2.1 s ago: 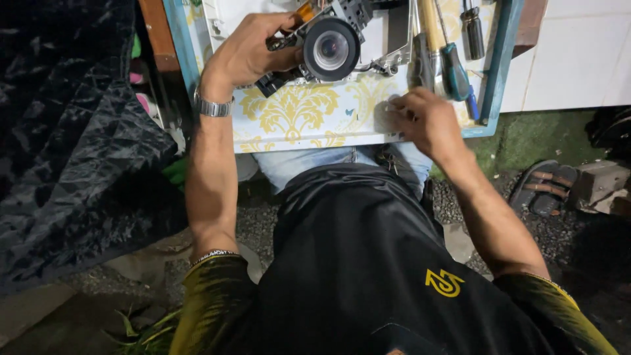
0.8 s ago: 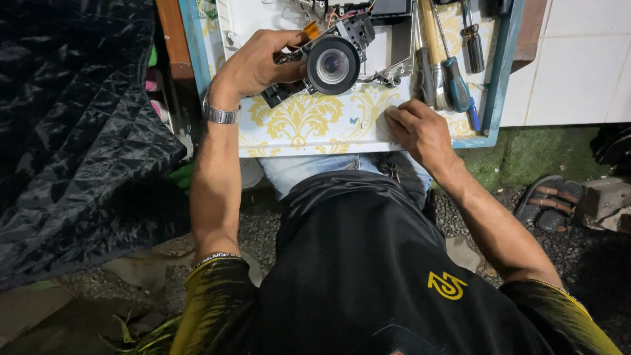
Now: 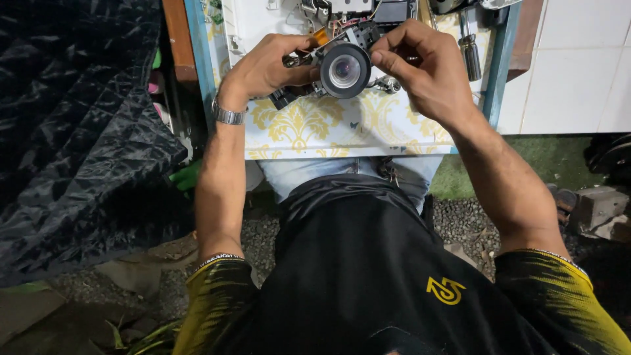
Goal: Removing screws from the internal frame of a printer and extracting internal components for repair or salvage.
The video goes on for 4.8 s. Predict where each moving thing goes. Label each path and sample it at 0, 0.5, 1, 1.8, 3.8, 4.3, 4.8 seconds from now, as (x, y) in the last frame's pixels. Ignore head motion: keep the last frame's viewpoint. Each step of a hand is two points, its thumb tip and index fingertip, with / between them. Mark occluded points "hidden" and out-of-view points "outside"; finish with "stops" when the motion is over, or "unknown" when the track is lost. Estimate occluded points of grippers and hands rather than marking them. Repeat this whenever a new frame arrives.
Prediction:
black projector lens assembly: (335, 70) (337, 74) (328, 62) (325, 53) stops
left hand: (325, 75)/(323, 53) (325, 80)/(319, 64) (317, 69)/(305, 70) (316, 62)/(300, 65) (317, 62)/(293, 67) (318, 65)/(301, 68) (319, 62)/(305, 69)
right hand: (372, 60)/(377, 58) (375, 61)/(375, 60) (364, 53)/(376, 43) (451, 8)/outside unknown

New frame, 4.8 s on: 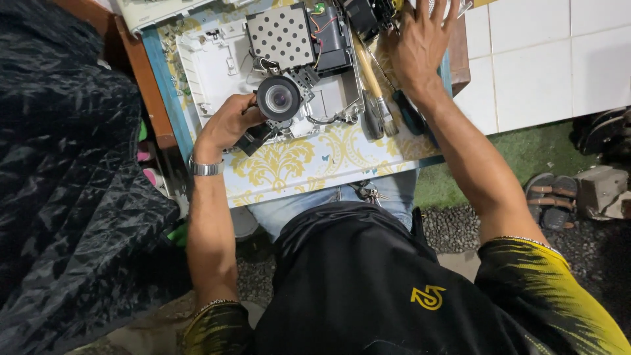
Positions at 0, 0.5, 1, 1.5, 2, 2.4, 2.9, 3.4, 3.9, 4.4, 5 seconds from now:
yellow-handled screwdriver: (397, 5) (397, 5) (405, 19) (430, 37) (469, 51) (382, 82) (370, 74) (365, 75) (316, 65) (308, 66) (295, 54)
left hand: (272, 113)/(264, 118) (271, 112)/(261, 119) (270, 118)/(263, 123) (270, 116)/(260, 123) (266, 114)/(252, 123) stops
right hand: (391, 24)/(401, 6) (393, 28)/(407, 25) (404, 28)/(420, 24) (444, 43)/(461, 33) (527, 68)/(508, 26) (434, 73)/(434, 31) (413, 55)/(413, 24) (398, 54)/(407, 25) (318, 76)/(322, 53) (325, 74)/(313, 50) (292, 46)/(321, 48)

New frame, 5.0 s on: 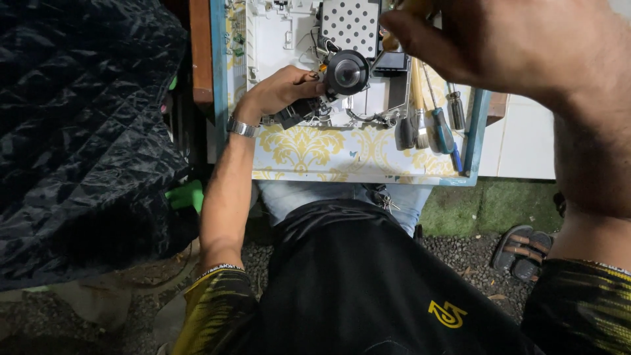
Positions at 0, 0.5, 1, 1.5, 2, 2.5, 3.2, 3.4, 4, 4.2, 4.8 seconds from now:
yellow-handled screwdriver: (397, 32) (410, 28) (410, 33) (413, 26) (405, 32) (408, 42) (410, 45) (410, 43) (471, 65) (432, 141) (421, 141)
right hand: (401, 21)/(426, 32) (399, 42)/(426, 9) (416, 41)/(421, 4) (398, 41)/(428, 27) (433, 22)/outside (377, 72)/(408, 8) (417, 50)/outside (417, 58)/(423, 9) (463, 71)/(470, 59) (432, 135)/(456, 121) (421, 135)/(439, 123)

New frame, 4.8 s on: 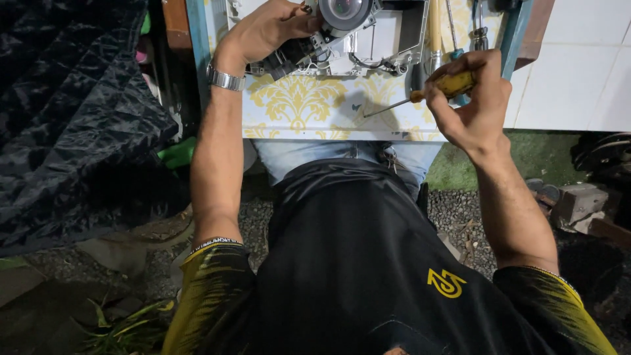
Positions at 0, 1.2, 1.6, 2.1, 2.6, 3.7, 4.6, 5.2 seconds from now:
black projector lens assembly: (329, 24) (327, 28) (330, 28) (330, 27) (320, 25) (308, 27) stops
yellow-handled screwdriver: (434, 91) (454, 35) (425, 16) (442, 18) outside outside outside outside
small metal screw: (363, 115) (300, 63) (294, 51) (290, 53) outside outside outside outside
left hand: (321, 25)/(299, 37) (320, 31)/(291, 49) (321, 28)/(292, 48) (320, 28)/(297, 49) (311, 24)/(314, 44) outside outside outside
right hand: (435, 83)/(458, 68) (480, 16)/outside (433, 2)/outside outside outside outside outside outside

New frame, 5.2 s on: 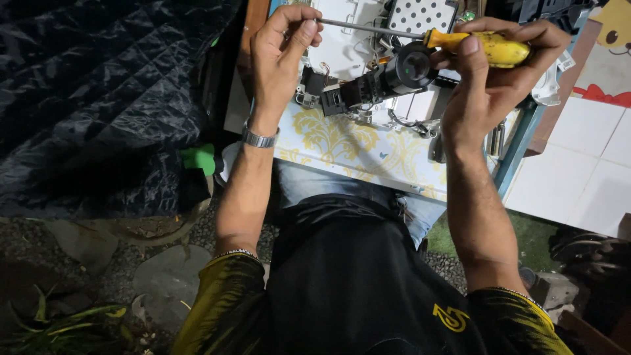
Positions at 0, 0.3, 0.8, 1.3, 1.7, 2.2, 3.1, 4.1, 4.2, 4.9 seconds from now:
yellow-handled screwdriver: (441, 40) (440, 40) (454, 34) (541, 62) (525, 91) (502, 87) (479, 84) (428, 81) (438, 83) (411, 75)
small metal screw: (317, 20) (318, 25) (325, 6) (388, 32) (387, 81) (383, 91) hidden hidden hidden hidden
left hand: (315, 27)/(318, 18) (317, 30)/(321, 22) (362, 94)/(337, 57) (375, 104)/(377, 97) (374, 104)/(375, 100) (376, 106)/(370, 95) (377, 107)/(373, 93) stops
right hand: (476, 41)/(518, 35) (474, 41)/(518, 30) (496, 40)/(536, 30) (600, 75)/(576, 50) (553, 91)/(564, 65) (505, 80)/(569, 58) (476, 69)/(538, 51) (420, 68)/(467, 60) (413, 88)/(476, 49) (419, 84)/(432, 46)

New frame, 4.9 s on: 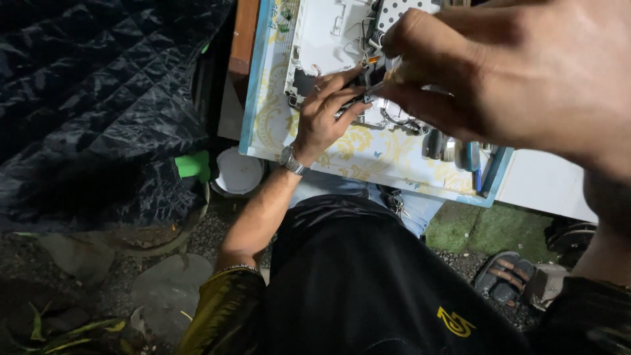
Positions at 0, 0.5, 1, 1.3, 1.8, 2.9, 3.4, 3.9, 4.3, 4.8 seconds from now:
yellow-handled screwdriver: (398, 74) (405, 62) (403, 62) (412, 60) (388, 83) (576, 137) (450, 136) (452, 138) (454, 143) (475, 136)
left hand: (367, 105)/(364, 89) (368, 102)/(362, 90) (366, 103)/(361, 90) (367, 102)/(363, 89) (367, 103)/(358, 83) (375, 107)/(357, 71) (376, 103)/(359, 69) (370, 102)/(352, 77) (361, 91)/(343, 46) (360, 75)/(337, 36)
right hand: (407, 82)/(417, 44) (420, 68)/(409, 42) (413, 74)/(427, 37) (404, 62)/(456, 41) (387, 85)/(427, 44) outside/(601, 97) (436, 114)/(450, 103) (440, 117)/(446, 109) (439, 123)/(449, 118) (485, 100)/(483, 100)

